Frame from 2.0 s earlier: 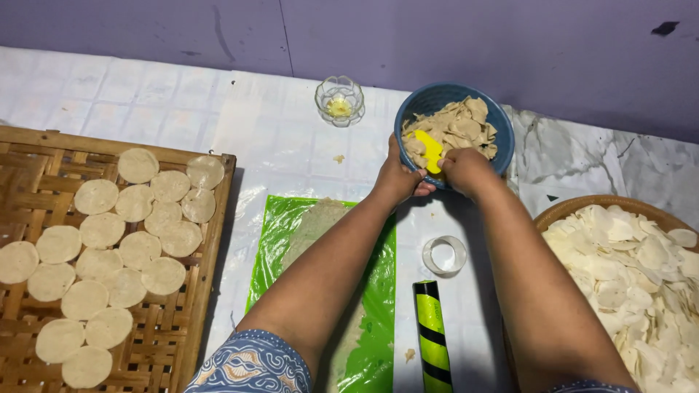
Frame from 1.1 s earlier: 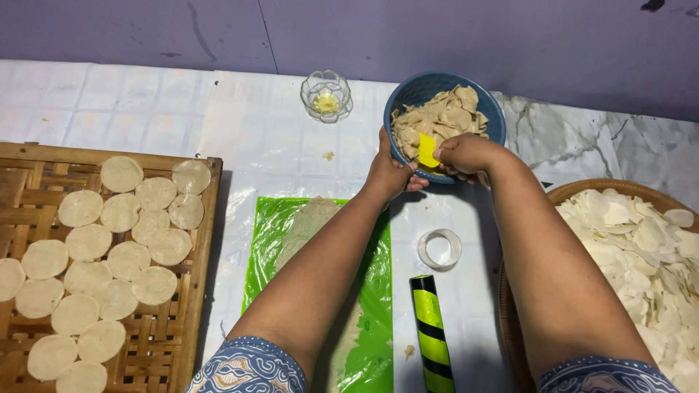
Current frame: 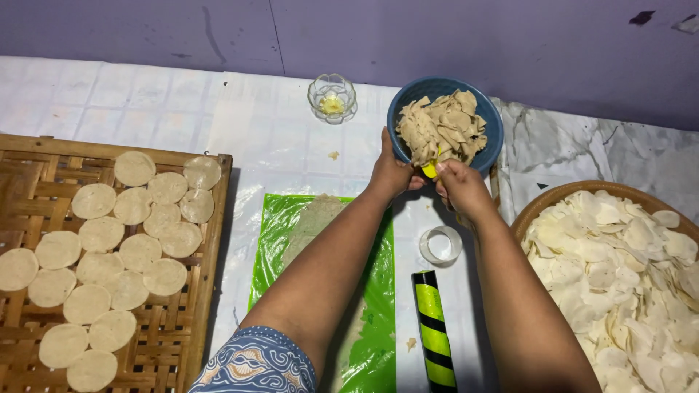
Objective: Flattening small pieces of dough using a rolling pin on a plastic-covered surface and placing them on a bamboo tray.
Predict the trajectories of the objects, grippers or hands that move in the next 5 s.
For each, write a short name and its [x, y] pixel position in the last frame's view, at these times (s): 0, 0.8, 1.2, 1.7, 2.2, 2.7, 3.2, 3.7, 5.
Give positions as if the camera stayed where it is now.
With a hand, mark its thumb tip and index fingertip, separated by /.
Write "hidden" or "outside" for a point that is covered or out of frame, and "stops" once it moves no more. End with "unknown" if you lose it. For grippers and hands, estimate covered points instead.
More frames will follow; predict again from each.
yellow plastic spatula: [431, 170] [381, 345] [403, 380] [446, 383] outside stops
green and black striped rolling pin: [435, 336] [435, 336] [435, 336] [435, 336] [482, 342] [374, 308] [363, 266] [362, 272] [354, 266]
scoop of beige dough scraps: [424, 136] [368, 289] [371, 292] [370, 293] [368, 293] [368, 293] [370, 293] [367, 298] [364, 295]
left hand: [414, 162]/[382, 131] [346, 264]/[343, 242] [379, 312]/[377, 295] [409, 286]/[411, 269] [453, 358]/[461, 342] [327, 288]/[335, 267] [343, 250]/[343, 230] [342, 255]/[339, 232] [320, 238]/[316, 208]
right hand: [442, 167]/[434, 176] [387, 342]/[387, 319] [414, 386]/[418, 358] outside/[461, 366] [472, 382]/[503, 365] [405, 353]/[415, 317] [390, 249]/[401, 256] [384, 258]/[403, 238] [385, 242]/[393, 214]

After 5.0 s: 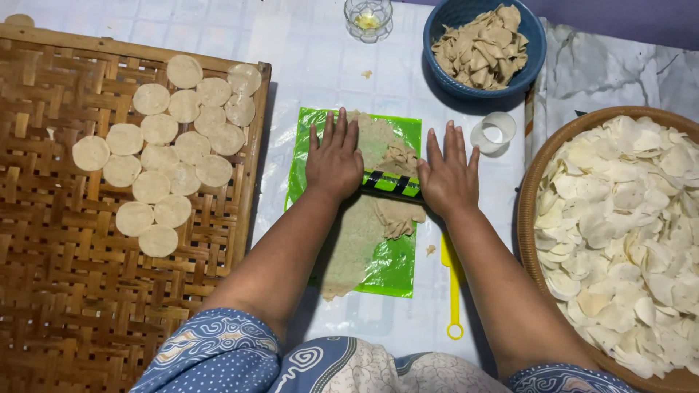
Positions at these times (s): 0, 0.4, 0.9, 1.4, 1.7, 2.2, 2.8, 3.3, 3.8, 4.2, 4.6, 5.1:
green and black striped rolling pin: [387, 184] [380, 204] [384, 232] [387, 190] [382, 185] [381, 215] [379, 256] [382, 220] [377, 248] [378, 259] [381, 225] [381, 197]
scoop of beige dough scraps: [399, 203] [397, 185] [401, 208] [401, 211] [391, 212] [396, 194] [391, 213] [393, 197] [393, 208] [397, 212] [391, 201] [389, 223]
left hand: [358, 150]/[355, 123] [355, 191]/[353, 168] [354, 243]/[353, 212] [367, 168]/[360, 149] [357, 148]/[351, 128] [353, 211]/[350, 191] [351, 247]/[344, 215] [356, 177]/[350, 151] [353, 223]/[351, 198] [349, 265]/[354, 235] [365, 199]/[359, 173] [358, 145]/[350, 114]
right hand: [422, 156]/[432, 131] [411, 200]/[430, 171] [407, 246]/[432, 214] [415, 172]/[437, 151] [410, 151]/[427, 129] [404, 217]/[424, 195] [410, 260]/[432, 231] [421, 190]/[436, 169] [406, 239]/[426, 212] [417, 279]/[420, 250] [413, 213]/[435, 192] [407, 159]/[430, 129]

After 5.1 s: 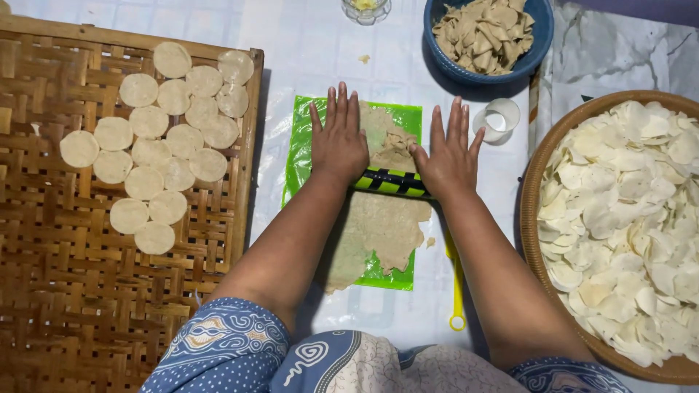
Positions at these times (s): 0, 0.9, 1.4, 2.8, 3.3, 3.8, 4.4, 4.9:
yellow plastic spatula: [454, 267] [454, 267] [454, 267] [454, 267] [454, 267] [454, 267] [454, 267] [468, 279]
green and black striped rolling pin: [386, 182] [397, 218] [391, 244] [369, 232] [371, 221] [367, 253] [375, 286] [382, 302]
scoop of beige dough scraps: [394, 210] [406, 187] [408, 191] [390, 198] [391, 190] [394, 194] [395, 201] [395, 203]
left hand: [361, 128]/[353, 94] [366, 160]/[353, 130] [360, 211]/[360, 181] [350, 192]/[340, 170] [344, 188]/[341, 161] [340, 240]/[335, 219] [345, 252]/[341, 223] [336, 305]/[339, 275]
right hand: [414, 142]/[438, 109] [446, 161]/[467, 141] [435, 217]/[445, 195] [403, 200]/[418, 176] [401, 188]/[415, 164] [405, 240]/[416, 218] [410, 260]/[419, 234] [463, 269]/[480, 252]

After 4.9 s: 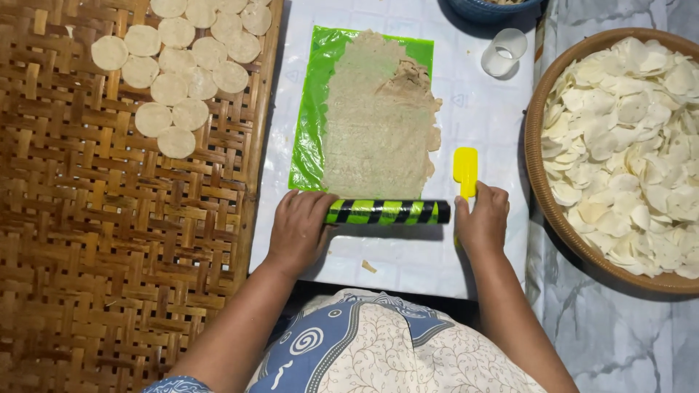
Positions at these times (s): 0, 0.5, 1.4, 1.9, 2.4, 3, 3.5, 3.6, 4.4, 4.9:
yellow plastic spatula: [466, 181] [436, 193] [343, 195] [398, 205] [458, 223] [411, 240] [462, 209] [476, 203] [480, 213] [480, 213]
green and black striped rolling pin: [378, 212] [311, 132] [290, 137] [286, 150] stops
small beige dough scrap: hidden [393, 216] [393, 216] [393, 216] [393, 216] [388, 224] [371, 207] [369, 205] hidden hidden
left hand: [331, 228]/[336, 196] [307, 172]/[285, 158] [303, 199]/[308, 178] [327, 214]/[336, 199] [370, 231]/[378, 218] [380, 228]/[381, 221] [364, 206]/[368, 201] [362, 205]/[367, 191] [407, 205]/[408, 165] [416, 223]/[422, 209]
right hand: [460, 201]/[478, 186] [448, 208]/[449, 204] [365, 196]/[359, 197] [422, 209]/[415, 211] [476, 237]/[478, 230] [434, 254]/[430, 245] [473, 230]/[475, 219] [480, 226]/[488, 208] [454, 185]/[405, 161] [468, 173]/[429, 149]

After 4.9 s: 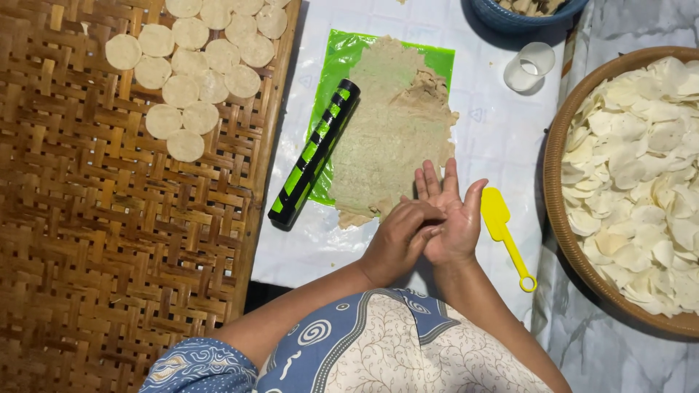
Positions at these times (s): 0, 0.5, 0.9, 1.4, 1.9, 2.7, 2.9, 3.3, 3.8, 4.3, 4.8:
green and black striped rolling pin: [315, 153] [315, 153] [322, 166] [392, 208] [401, 186] [402, 182] [403, 168] [416, 137] [418, 77] [423, 97] [429, 43]
scoop of beige dough scraps: [417, 131] [417, 131] [417, 131] [417, 131] [417, 131] [417, 131] [417, 131] [419, 114] [416, 116] [417, 129] [421, 100]
left hand: [438, 229]/[444, 216] [365, 216]/[364, 212] [348, 221]/[353, 208] [359, 204]/[360, 177] [369, 143]/[360, 114] [366, 189]/[364, 156] [378, 169]/[367, 137] [368, 159]/[373, 123] [391, 65]/[384, 44] [385, 112]/[381, 83] [386, 41]/[381, 38]
right hand: [494, 183]/[454, 156] [391, 151]/[381, 145] [344, 142]/[335, 141] [422, 233]/[411, 200] [409, 162]/[422, 135] [416, 206]/[431, 172] [415, 180]/[438, 148] [440, 176]/[444, 146] [442, 84]/[463, 65] [428, 141]/[458, 103] [446, 79]/[479, 49]

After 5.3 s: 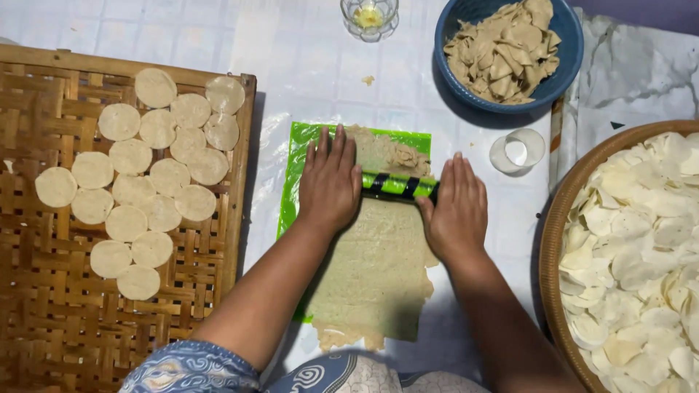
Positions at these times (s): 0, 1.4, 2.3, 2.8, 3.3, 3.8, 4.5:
green and black striped rolling pin: [398, 187] [393, 163] [386, 168] [387, 163] [389, 116] [390, 132] [390, 141]
scoop of beige dough scraps: [398, 218] [399, 199] [390, 193] [388, 188] [392, 176] [388, 180] [388, 186]
left hand: [359, 166]/[352, 140] [356, 116]/[341, 90] [357, 141]/[343, 118] [352, 174]/[344, 140] [364, 89]/[350, 78] [364, 113]/[351, 95] [363, 141]/[349, 110]
right hand: [416, 194]/[447, 163] [414, 140]/[446, 114] [397, 162]/[427, 137] [389, 201]/[412, 167] [393, 115]/[421, 91] [393, 143]/[424, 112] [392, 164]/[427, 126]

